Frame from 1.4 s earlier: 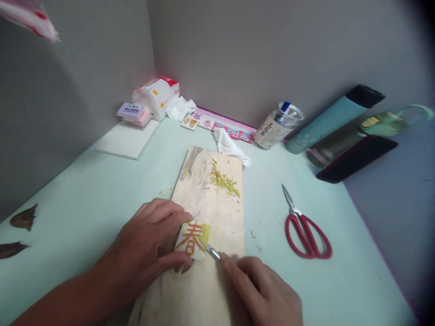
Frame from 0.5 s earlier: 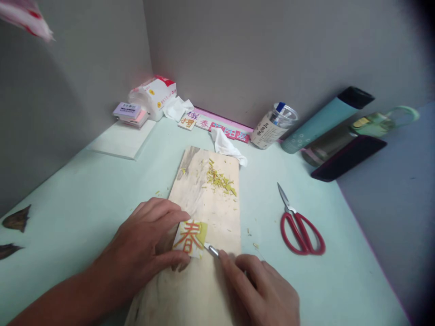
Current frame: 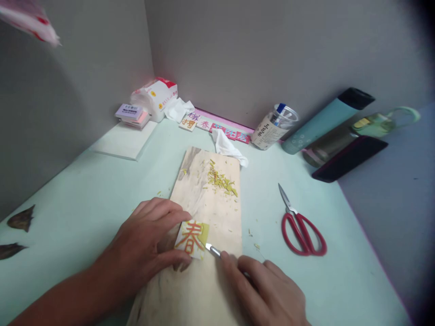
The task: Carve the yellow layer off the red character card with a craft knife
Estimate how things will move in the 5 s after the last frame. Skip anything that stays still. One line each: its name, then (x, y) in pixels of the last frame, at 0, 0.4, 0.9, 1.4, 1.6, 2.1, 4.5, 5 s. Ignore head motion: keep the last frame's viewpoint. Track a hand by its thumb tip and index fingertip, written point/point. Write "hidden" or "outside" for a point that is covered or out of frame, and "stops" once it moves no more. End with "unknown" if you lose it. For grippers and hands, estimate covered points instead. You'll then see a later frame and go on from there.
silver craft knife: (219, 255) (219, 254) (216, 252) (218, 253) (217, 251) (218, 252) (235, 266) (235, 266)
left hand: (184, 249)/(191, 222) (184, 248)/(192, 221) (183, 250)/(192, 222) (183, 249)/(191, 221) (183, 248)/(192, 222) (185, 250)/(191, 222) (190, 255)/(188, 219) (193, 256)/(188, 218)
right hand: (246, 284)/(226, 256) (249, 279)/(227, 256) (240, 279)/(220, 252) (240, 278)/(222, 253) (237, 275)/(219, 251) (239, 273)/(222, 250) unknown

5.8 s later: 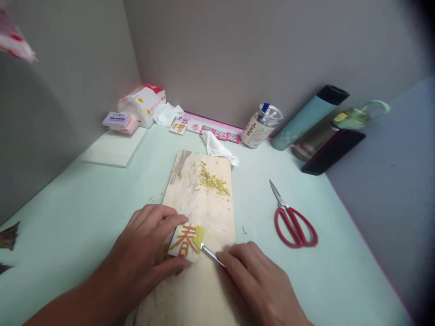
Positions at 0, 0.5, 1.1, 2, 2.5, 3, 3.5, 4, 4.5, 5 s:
silver craft knife: (219, 262) (212, 250) (215, 250) (220, 239) (233, 255) (216, 246) (215, 253) (213, 249) (210, 249) (214, 254)
right hand: (228, 271)/(216, 258) (232, 272)/(214, 247) (234, 270)/(216, 247) (238, 242)/(228, 254) (249, 263)/(226, 251) (240, 263)/(220, 244) (237, 278)/(219, 251) (229, 274)/(216, 249) (236, 274)/(217, 250) (224, 270)/(211, 251)

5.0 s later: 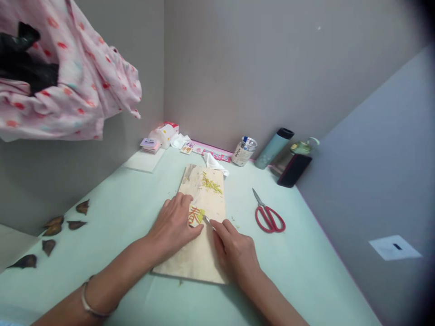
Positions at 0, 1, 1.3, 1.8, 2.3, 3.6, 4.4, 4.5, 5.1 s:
silver craft knife: (212, 226) (218, 235) (217, 237) (216, 240) (215, 238) (212, 230) (222, 216) (214, 215) (209, 212)
right hand: (218, 231)/(210, 222) (223, 239)/(214, 232) (222, 242)/(212, 233) (220, 243)/(210, 235) (218, 240)/(210, 233) (216, 236)/(209, 233) (211, 220)/(211, 216) (203, 220)/(206, 220) (202, 217)/(206, 215)

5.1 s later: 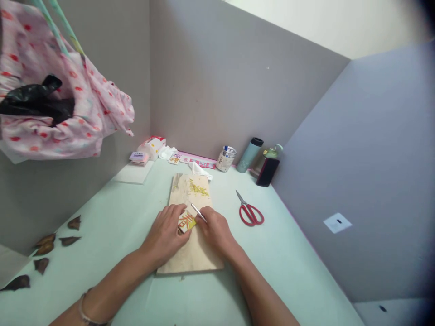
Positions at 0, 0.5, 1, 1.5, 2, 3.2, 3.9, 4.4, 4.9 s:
silver craft knife: (200, 214) (203, 211) (220, 203) (211, 216) (206, 236) (200, 232) (198, 231) (205, 232) (200, 234)
right hand: (193, 219)/(197, 217) (195, 215)/(198, 214) (211, 204)/(212, 201) (215, 220)/(207, 213) (214, 241)/(203, 235) (211, 241)/(203, 235) (208, 243)/(199, 232) (214, 239)/(204, 231) (211, 244)/(200, 235)

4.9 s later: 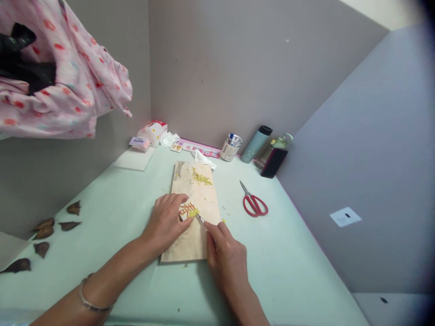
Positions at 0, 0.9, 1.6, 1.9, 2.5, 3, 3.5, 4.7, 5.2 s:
silver craft knife: (203, 224) (203, 224) (202, 223) (201, 220) (203, 220) (202, 219) (203, 218) (201, 205) (200, 206)
right hand: (214, 233)/(204, 224) (214, 232)/(204, 223) (213, 233)/(204, 224) (212, 231)/(204, 221) (213, 231)/(205, 222) (211, 229)/(203, 220) (210, 228)/(202, 220) (195, 210)/(200, 212) (196, 211)/(201, 215)

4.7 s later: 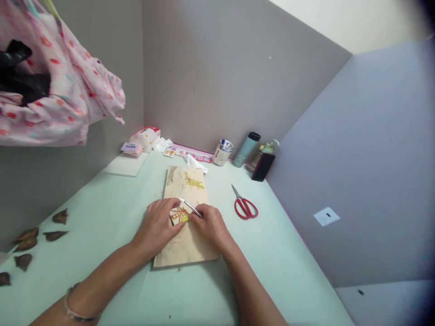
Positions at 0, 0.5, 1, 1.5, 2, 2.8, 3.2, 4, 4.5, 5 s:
silver craft knife: (193, 209) (192, 210) (192, 209) (213, 197) (220, 215) (222, 208) (211, 215) (199, 230) stops
left hand: (180, 220)/(180, 206) (180, 220)/(175, 212) (179, 221)/(173, 215) (179, 217)/(172, 211) (182, 218)/(174, 213) (179, 221)/(177, 214) (178, 224)/(182, 212) stops
right hand: (187, 214)/(192, 216) (188, 215)/(193, 219) (188, 213)/(192, 214) (204, 198)/(204, 198) (214, 218)/(217, 219) (216, 209)/(219, 206) (215, 219)/(208, 216) (208, 232)/(200, 231) (206, 231)/(198, 230) (206, 234)/(199, 235)

